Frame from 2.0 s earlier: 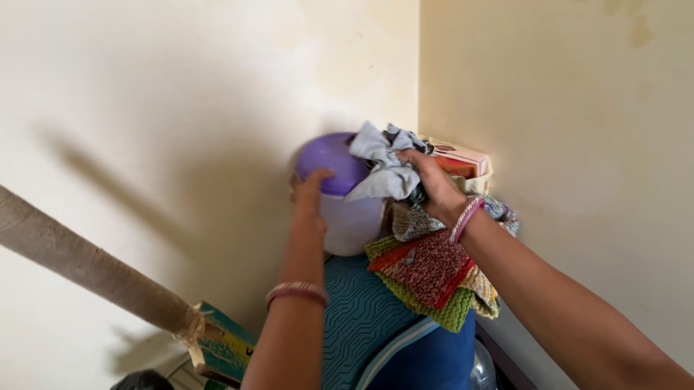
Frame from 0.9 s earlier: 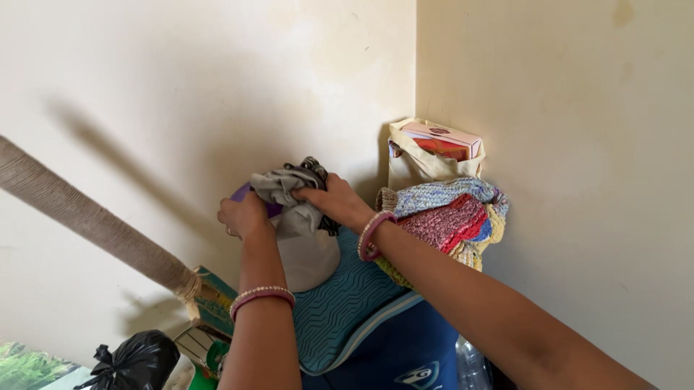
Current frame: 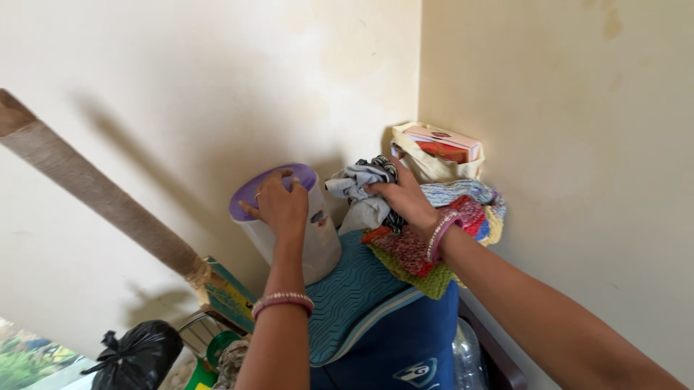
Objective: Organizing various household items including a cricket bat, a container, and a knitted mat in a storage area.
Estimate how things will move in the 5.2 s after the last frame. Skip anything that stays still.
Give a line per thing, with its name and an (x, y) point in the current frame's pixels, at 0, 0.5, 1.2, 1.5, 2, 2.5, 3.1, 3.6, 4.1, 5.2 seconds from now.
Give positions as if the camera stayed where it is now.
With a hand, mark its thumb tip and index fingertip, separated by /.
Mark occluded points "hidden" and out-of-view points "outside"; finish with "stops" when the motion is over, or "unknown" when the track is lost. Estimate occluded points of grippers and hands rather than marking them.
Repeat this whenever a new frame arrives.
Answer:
plastic container with purple lid: (299, 225) (304, 231) (323, 243) stops
bundle of grey and black striped cloth: (365, 191) (279, 136) (297, 167) (286, 172) (307, 164) stops
stack of green and multicoloured knitted mats: (439, 236) (439, 236) (439, 236) (445, 253) (445, 251) (579, 210) outside outside outside outside
left hand: (296, 184)/(289, 176) (256, 168)/(239, 175) (297, 182)/(262, 171) (303, 178)/(271, 165) (330, 181)/(309, 160) (488, 209)/(427, 151) (590, 271)/(573, 242) (613, 283)/(587, 266) (530, 237)/(523, 227) (439, 269)/(448, 247)
right hand: (367, 188)/(384, 156) (291, 176)/(279, 125) (377, 187)/(375, 166) (396, 232)/(415, 195) (422, 198)/(442, 204) (644, 6)/(636, 34) outside outside (602, 303)/(560, 308) (670, 195)/(654, 205)

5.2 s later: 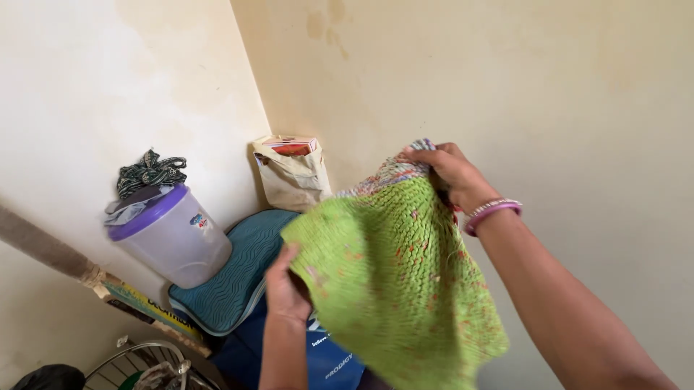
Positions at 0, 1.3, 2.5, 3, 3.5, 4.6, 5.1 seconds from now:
stack of green and multicoloured knitted mats: (396, 265) (356, 271) (393, 271) (404, 254) (411, 261) (365, 243) (347, 295)
left hand: (297, 243)/(306, 228) (330, 190)/(329, 188) (290, 224)/(291, 231) (323, 250)/(321, 237) (317, 237)/(282, 209) (285, 276)/(258, 253) (356, 246)/(309, 196)
right hand: (405, 150)/(405, 159) (389, 233)/(395, 238) (466, 181)/(478, 174) (474, 174)/(491, 166) (482, 186)/(493, 167) (416, 189)/(434, 140) (345, 207)/(328, 150)

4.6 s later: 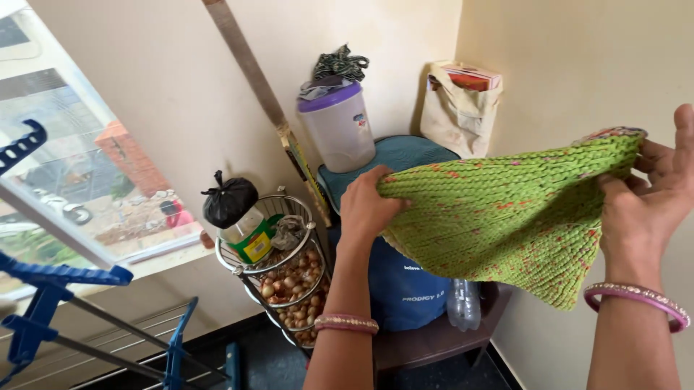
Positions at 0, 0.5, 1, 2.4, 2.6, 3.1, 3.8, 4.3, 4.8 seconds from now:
stack of green and multicoloured knitted mats: (510, 211) (470, 250) (441, 200) (405, 136) (407, 139) (407, 134) (420, 134) (414, 142) (417, 144)
left hand: (410, 206)/(394, 174) (495, 212)/(468, 140) (463, 120)/(448, 100) (365, 113)/(353, 97) (377, 138)/(368, 128) (373, 103)/(363, 106) (406, 98)/(388, 99) (381, 107)/(374, 108) (390, 108)/(382, 108)
right hand: (607, 183)/(682, 127) (506, 165)/(522, 92) (466, 110)/(483, 51) (416, 107)/(427, 84) (414, 97)/(426, 73) (401, 93)/(414, 69) (425, 85)/(437, 84) (409, 105)/(430, 85) (412, 134)/(431, 92)

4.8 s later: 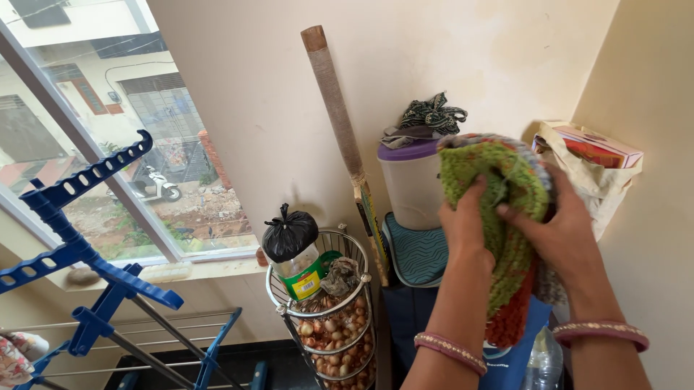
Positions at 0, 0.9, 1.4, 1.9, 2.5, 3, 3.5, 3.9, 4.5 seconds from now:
stack of green and multicoloured knitted mats: (504, 222) (603, 209) (569, 187) (566, 175) (518, 223) (525, 202) (544, 165) (554, 116) (507, 209)
left hand: (480, 179)/(470, 173) (536, 194)/(520, 184) (539, 186)/(521, 184) (533, 176)/(521, 175) (484, 218)/(478, 229) (506, 194)/(495, 205) (526, 193)/(529, 199) (486, 141)/(508, 148) (465, 231)/(475, 235)

